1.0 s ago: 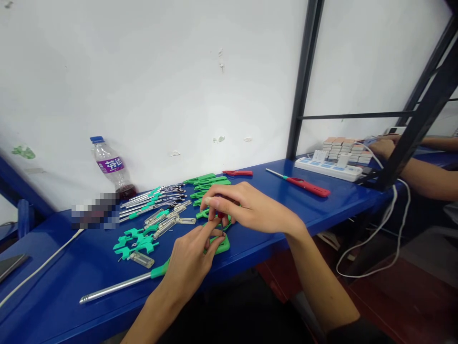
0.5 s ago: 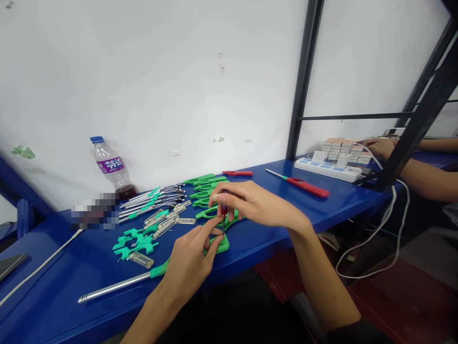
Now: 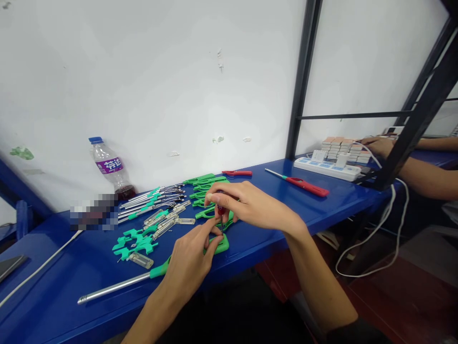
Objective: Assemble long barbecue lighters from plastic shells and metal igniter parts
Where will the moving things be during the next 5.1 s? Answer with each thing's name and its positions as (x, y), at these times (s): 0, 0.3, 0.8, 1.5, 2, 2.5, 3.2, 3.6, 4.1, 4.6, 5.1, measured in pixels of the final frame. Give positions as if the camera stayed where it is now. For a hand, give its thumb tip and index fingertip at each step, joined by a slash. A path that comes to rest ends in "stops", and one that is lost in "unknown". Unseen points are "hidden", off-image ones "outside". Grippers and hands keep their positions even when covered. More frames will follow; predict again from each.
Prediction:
left hand: (217, 236)/(223, 226) (217, 235)/(222, 234) (219, 233)/(226, 236) stops
right hand: (209, 198)/(210, 212) (208, 203)/(213, 219) (202, 216)/(207, 217) (209, 209)/(212, 216) (212, 210)/(214, 216) (209, 211)/(212, 217) (209, 210)/(224, 209) (207, 213)/(222, 209) (209, 209)/(219, 206) (206, 207)/(218, 202) (205, 204)/(217, 204)

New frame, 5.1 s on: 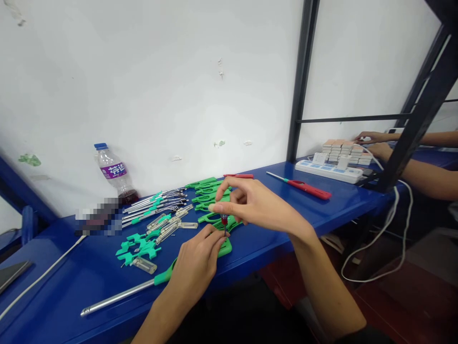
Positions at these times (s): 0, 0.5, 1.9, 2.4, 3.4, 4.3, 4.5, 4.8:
assembled green barbecue lighter: (164, 277) (164, 277) (165, 278) (164, 278) (178, 265) (190, 236) (179, 220) (180, 207)
small red-handled screwdriver: (225, 222) (224, 221) (224, 225) (249, 207) (265, 196) hidden hidden hidden
left hand: (221, 237)/(230, 240) (222, 237)/(231, 240) (222, 237)/(231, 236) (221, 237)/(230, 237) (200, 255)/(201, 234) (195, 238)/(201, 219) (177, 226)/(184, 207) (172, 219)/(173, 210)
right hand: (209, 209)/(221, 208) (212, 209)/(219, 212) (211, 217)/(218, 217) (211, 225)/(222, 221) (276, 201)/(273, 195) (226, 237)/(211, 222) (211, 226)/(195, 212) (216, 203)/(190, 199)

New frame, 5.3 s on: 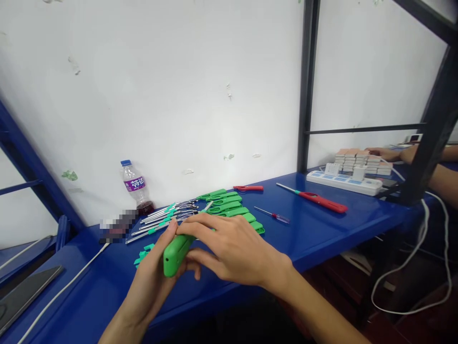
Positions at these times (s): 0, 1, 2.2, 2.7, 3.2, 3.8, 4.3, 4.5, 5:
assembled green barbecue lighter: (183, 241) (187, 222) (192, 220) (214, 228) (219, 224) (216, 229) (279, 181) (294, 191) (300, 206)
left hand: (182, 221)/(197, 235) (194, 220)/(198, 227) (199, 222)/(203, 225) (215, 240)/(222, 247) (222, 240)/(227, 245) (218, 236)/(228, 236) (217, 243)/(218, 244) (202, 239)/(204, 241) (153, 234)/(156, 233)
right hand: (187, 255)/(175, 233) (204, 227)/(194, 227) (202, 218)/(199, 210) (218, 192)/(210, 200) (225, 186)/(225, 201) (213, 201)/(217, 209) (269, 180)/(267, 174) (284, 186)/(286, 184) (290, 203)/(292, 200)

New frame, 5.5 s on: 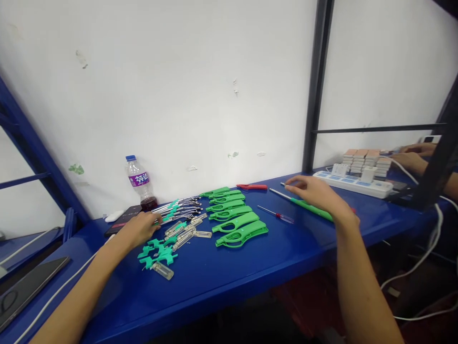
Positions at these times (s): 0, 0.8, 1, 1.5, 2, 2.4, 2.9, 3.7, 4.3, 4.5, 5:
assembled green barbecue lighter: (302, 204) (311, 207) stops
metal igniter tube with wires and teal collar: hidden (155, 218) (181, 257) (185, 260) (186, 269) (185, 269) (184, 284) (192, 284) stops
green lighter shell base half: (243, 235) (241, 238) (242, 246) (241, 249) (241, 247) (241, 248) (231, 265) (235, 277) stops
green lighter shell cover half: (243, 231) (242, 235) (243, 243) (242, 245) (264, 225) stops
left hand: (163, 225)/(160, 221) (163, 220)/(163, 216) (170, 265)/(180, 247) (178, 270)/(189, 256) (193, 266)/(198, 257) (183, 279)/(196, 265) (189, 288)/(195, 276) (196, 285)/(202, 277) stops
right hand: (287, 188)/(286, 188) (249, 242)/(244, 232) (247, 250)/(243, 239) (241, 252)/(246, 241) (261, 224)/(264, 220) (246, 248)/(242, 235) (233, 265)/(230, 267) (241, 265)/(234, 277) (241, 263)/(234, 274) (236, 268)/(232, 264) (235, 282)/(238, 284)

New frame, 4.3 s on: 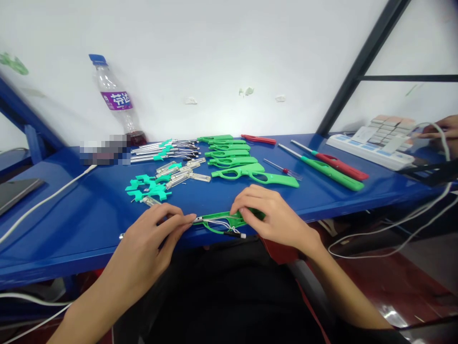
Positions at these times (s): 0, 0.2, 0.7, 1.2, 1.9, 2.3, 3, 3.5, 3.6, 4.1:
teal plastic trigger: hidden hidden hidden hidden hidden hidden (161, 195) (164, 192) (164, 191) (215, 214)
left hand: (185, 225)/(195, 217) (185, 225)/(196, 218) (186, 223)/(196, 215) (185, 222)/(195, 215) (186, 222)/(195, 215) (179, 219)/(190, 207) (158, 191)/(164, 192) (158, 187)/(165, 188) (157, 186)/(164, 186) (192, 206)/(203, 213)
right hand: (241, 208)/(232, 217) (237, 212)/(232, 208) (234, 224)/(237, 226) (237, 211)/(234, 213) (235, 218)/(239, 222) (235, 220)/(239, 223) (239, 220)/(238, 216) stops

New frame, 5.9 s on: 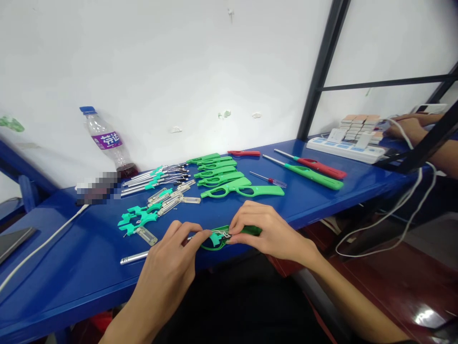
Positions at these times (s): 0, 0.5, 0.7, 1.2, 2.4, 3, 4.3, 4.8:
metal igniter tube with wires and teal collar: (175, 246) (176, 246) (176, 246) (176, 246) (177, 238) stops
left hand: (187, 240)/(211, 232) (186, 243)/(211, 234) (192, 240)/(211, 233) (194, 240)/(213, 233) (194, 233)/(212, 228) (194, 233)/(211, 227) (193, 231)/(214, 226) (196, 234)/(214, 227)

